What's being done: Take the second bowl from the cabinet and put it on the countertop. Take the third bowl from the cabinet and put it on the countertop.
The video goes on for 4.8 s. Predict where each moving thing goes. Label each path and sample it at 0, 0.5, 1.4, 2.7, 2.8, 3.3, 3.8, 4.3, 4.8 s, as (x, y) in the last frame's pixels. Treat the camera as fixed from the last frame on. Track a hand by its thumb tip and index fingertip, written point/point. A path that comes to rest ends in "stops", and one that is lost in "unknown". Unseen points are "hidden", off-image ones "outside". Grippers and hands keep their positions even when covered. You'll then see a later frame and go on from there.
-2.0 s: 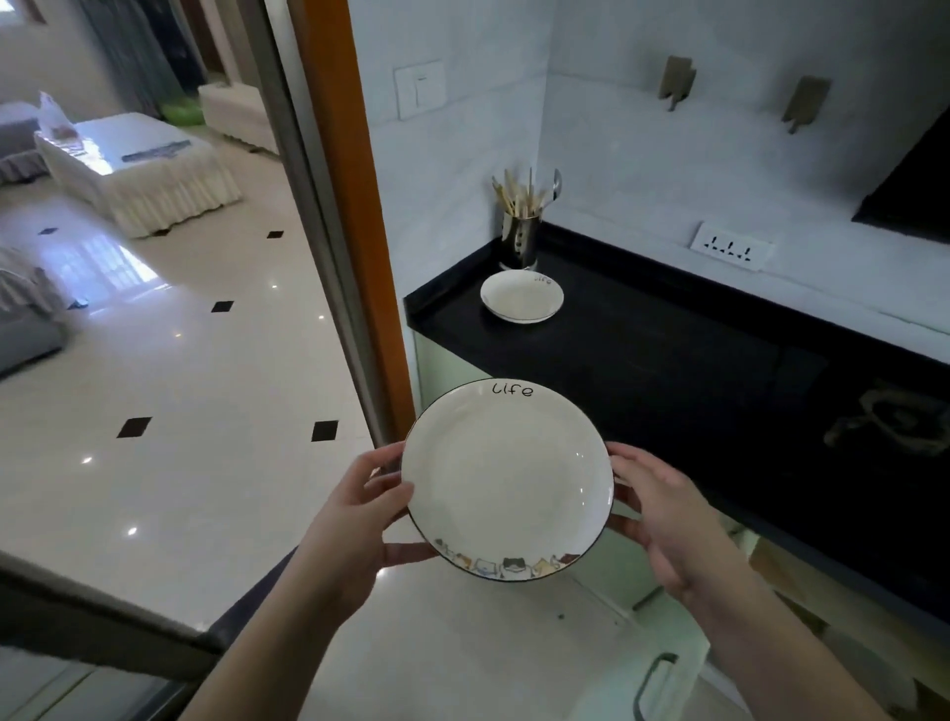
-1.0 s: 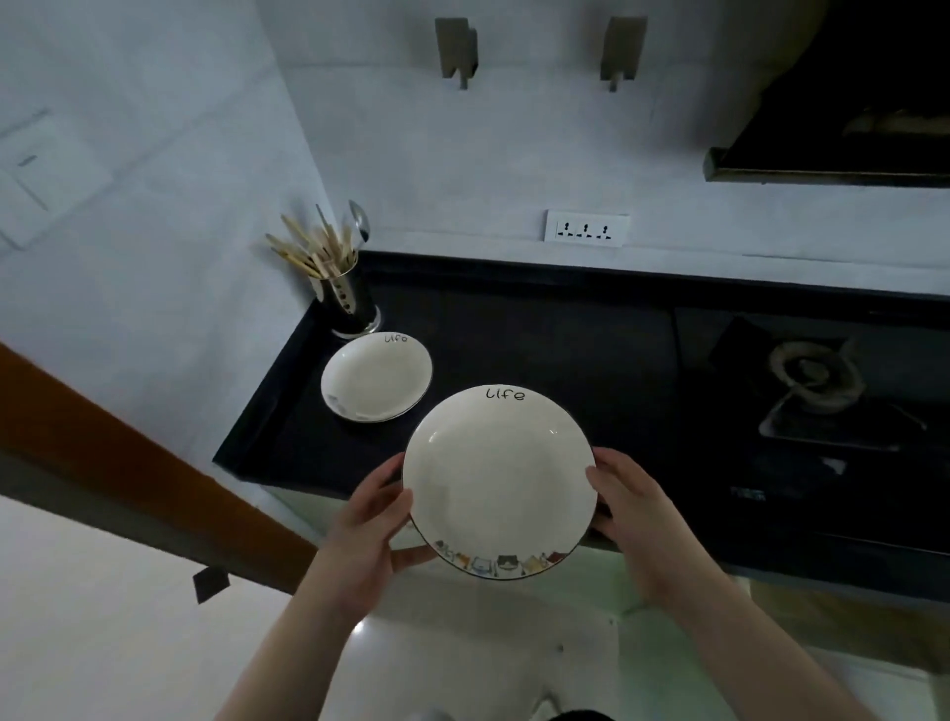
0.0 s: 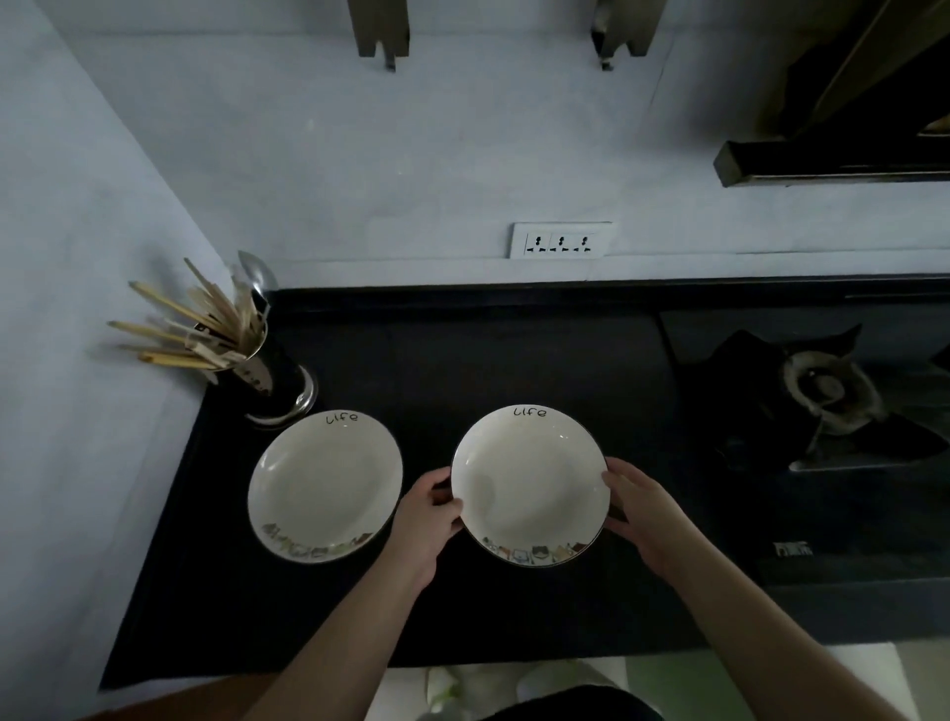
white "Life" bowl with cartoon cats: (530, 485) (555, 475) (579, 466) stops
left hand: (463, 503)/(453, 469) (492, 500)/(479, 468) (520, 491)/(495, 457) (441, 617)/(434, 542) (465, 646)/(462, 560) outside outside outside unknown
right hand: (596, 474)/(590, 460) (613, 451)/(615, 445) (642, 450)/(632, 443) (533, 639)/(554, 569) (546, 687)/(576, 604) outside unknown

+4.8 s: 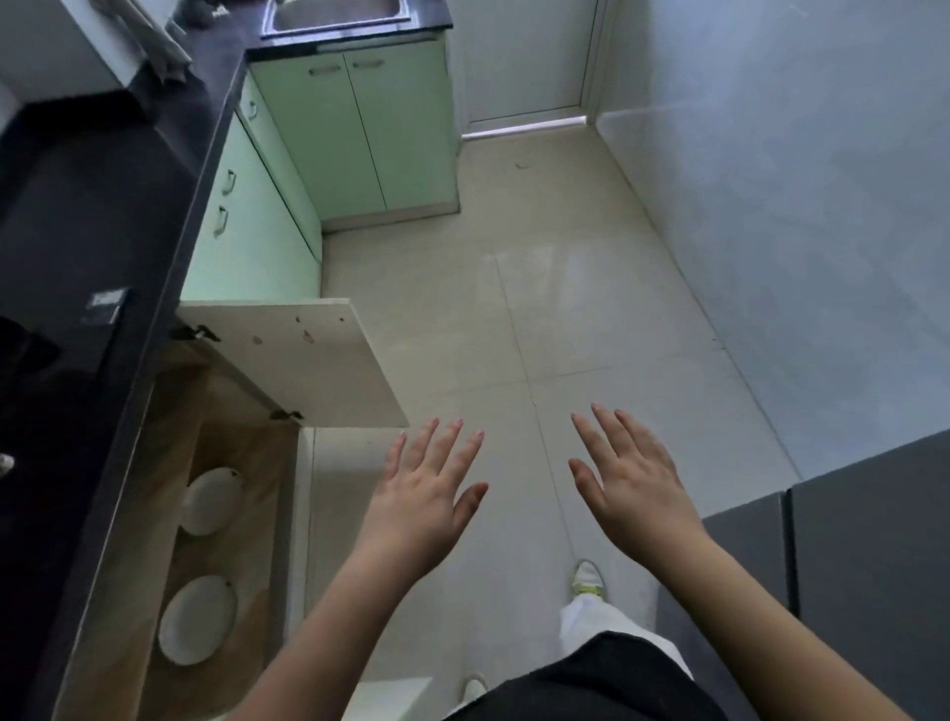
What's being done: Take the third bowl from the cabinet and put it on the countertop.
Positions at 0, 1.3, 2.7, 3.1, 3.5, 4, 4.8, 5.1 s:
left hand: (479, 476)/(475, 421) (209, 503)/(168, 501) (144, 605)/(114, 644) (168, 575)/(144, 607) (202, 592)/(181, 617) (242, 600)/(218, 620) (245, 616)/(214, 629) (251, 613)/(224, 626)
right hand: (576, 457)/(579, 406) (245, 408)/(212, 391) (161, 505)/(123, 517) (167, 532)/(131, 546) (193, 557)/(160, 566) (231, 577)/(198, 588) (242, 581)/(214, 592) (243, 584)/(220, 588)

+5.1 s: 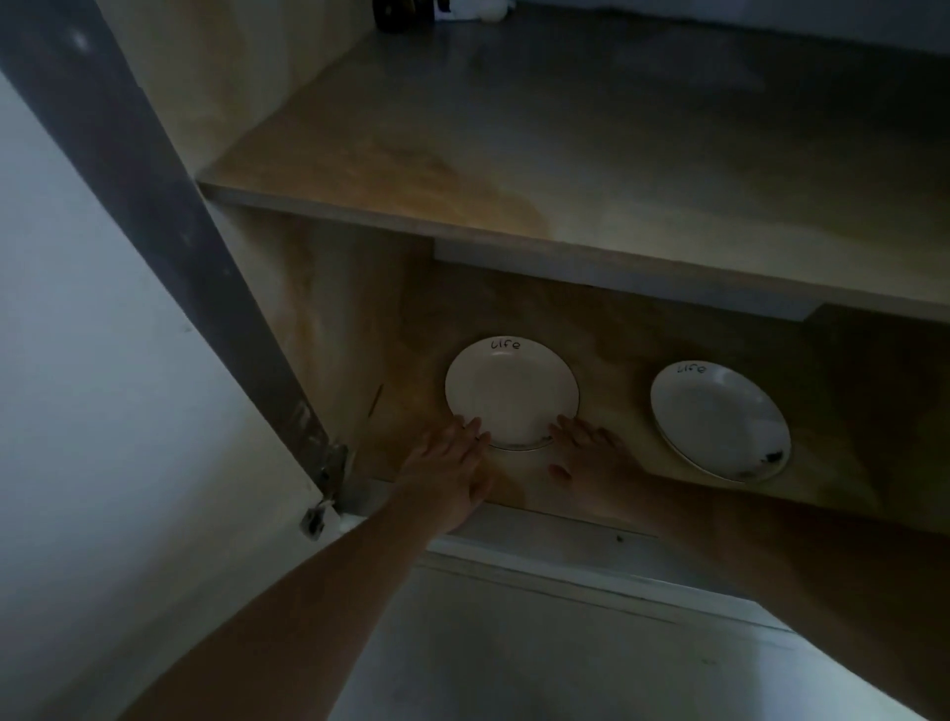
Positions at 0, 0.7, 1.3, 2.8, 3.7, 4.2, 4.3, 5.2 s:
white "Life" bowl with cartoon cats: (512, 391) (513, 428) (512, 430) outside hidden hidden hidden hidden
left hand: (490, 474)/(485, 424) (486, 483)/(482, 478) (413, 404)/(435, 409) (316, 706)/(378, 661) unknown
right hand: (548, 461)/(551, 419) (555, 477)/(553, 459) (567, 415)/(573, 403) (694, 585)/(650, 586) unknown

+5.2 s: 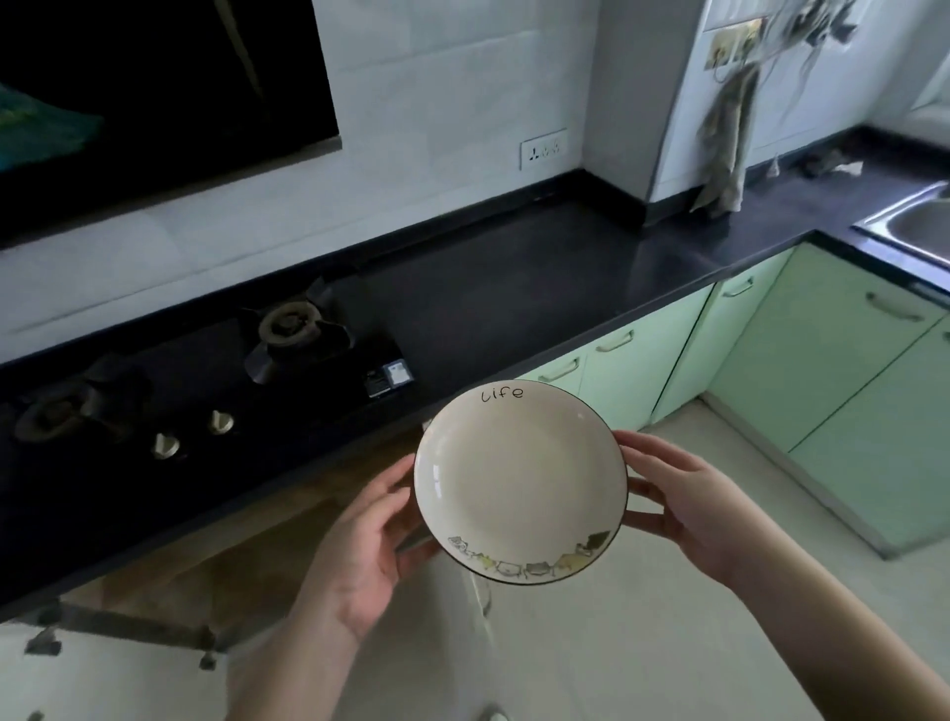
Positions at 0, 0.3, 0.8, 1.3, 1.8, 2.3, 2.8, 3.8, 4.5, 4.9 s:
white "Life" bowl with cartoon cats: (521, 482) (595, 416) (645, 317) (542, 286) (475, 275) (457, 286) (450, 284) stops
left hand: (408, 494)/(421, 457) (499, 410)/(508, 385) (567, 328)/(570, 307) (481, 310)/(482, 289) (424, 294)/(421, 279) (415, 300)/(410, 293) (410, 290)/(407, 288) (404, 303)/(396, 305) (466, 320)/(446, 310) (520, 328)/(489, 319)
right hand: (621, 450)/(602, 439) (685, 409)/(668, 391) (717, 299)/(699, 288) (595, 262)/(579, 256) (520, 252)/(507, 249) (496, 263)/(485, 266) (484, 262)/(476, 266) (487, 262)/(482, 268) (512, 298)/(505, 286) (563, 299)/(548, 282)

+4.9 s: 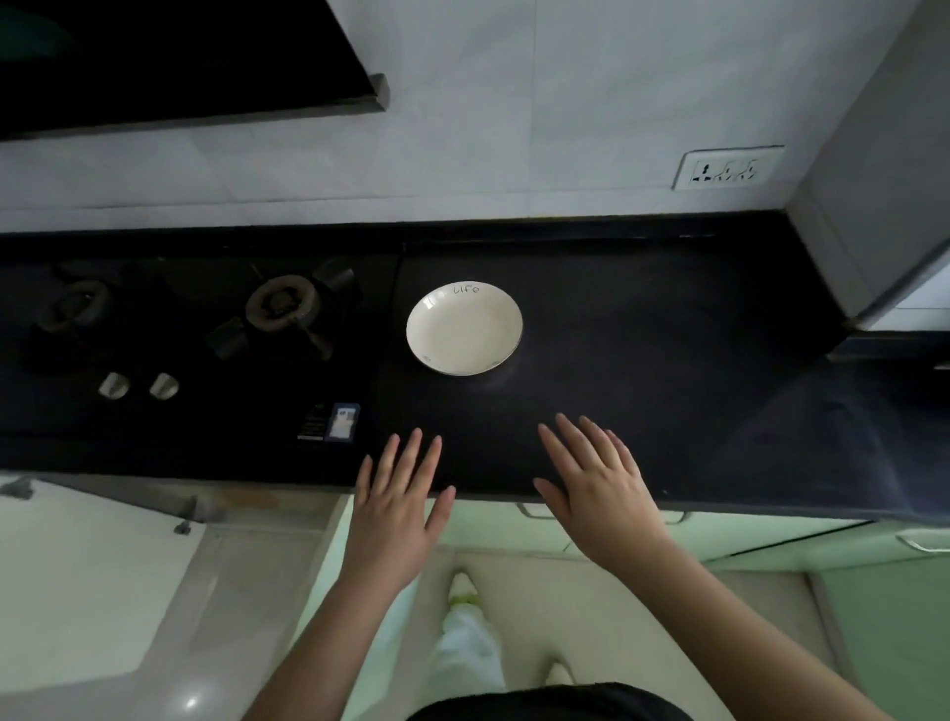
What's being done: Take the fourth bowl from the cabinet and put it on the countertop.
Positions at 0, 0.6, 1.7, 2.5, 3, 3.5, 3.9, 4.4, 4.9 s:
left hand: (449, 489)/(434, 439) (286, 719)/(257, 657) outside outside outside outside (41, 563)/(80, 515) (180, 536)/(199, 500) (271, 521)/(284, 497)
right hand: (539, 478)/(547, 428) (394, 633)/(386, 551) outside outside outside outside (83, 572)/(116, 524) (203, 528)/(226, 498) (295, 510)/(303, 485)

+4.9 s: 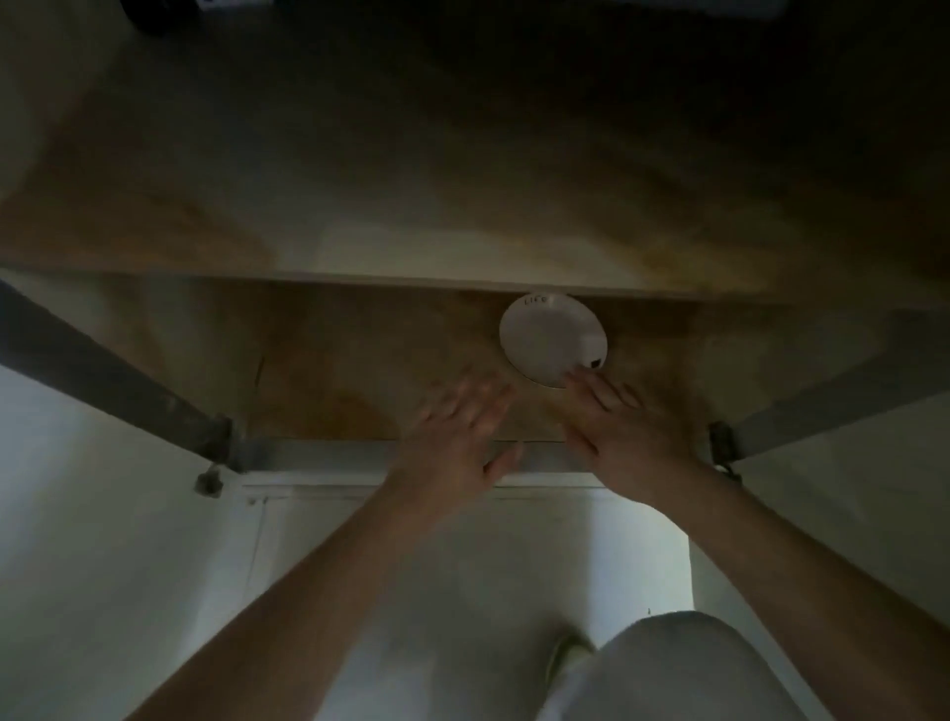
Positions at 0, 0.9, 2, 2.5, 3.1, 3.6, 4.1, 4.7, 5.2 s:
white "Life" bowl with cartoon cats: (552, 337) (552, 337) (551, 374) (546, 402) (491, 426) (410, 512) hidden hidden hidden
left hand: (520, 444)/(507, 394) (521, 402)/(525, 362) (501, 357)/(500, 362) (477, 358)/(505, 386) (403, 396)/(437, 404) (277, 508)/(330, 498) outside unknown
right hand: (564, 418)/(563, 362) (556, 423)/(559, 379) (619, 359)/(617, 368) (613, 376)/(587, 384) (571, 403)/(546, 410) (536, 454)/(498, 463) outside unknown

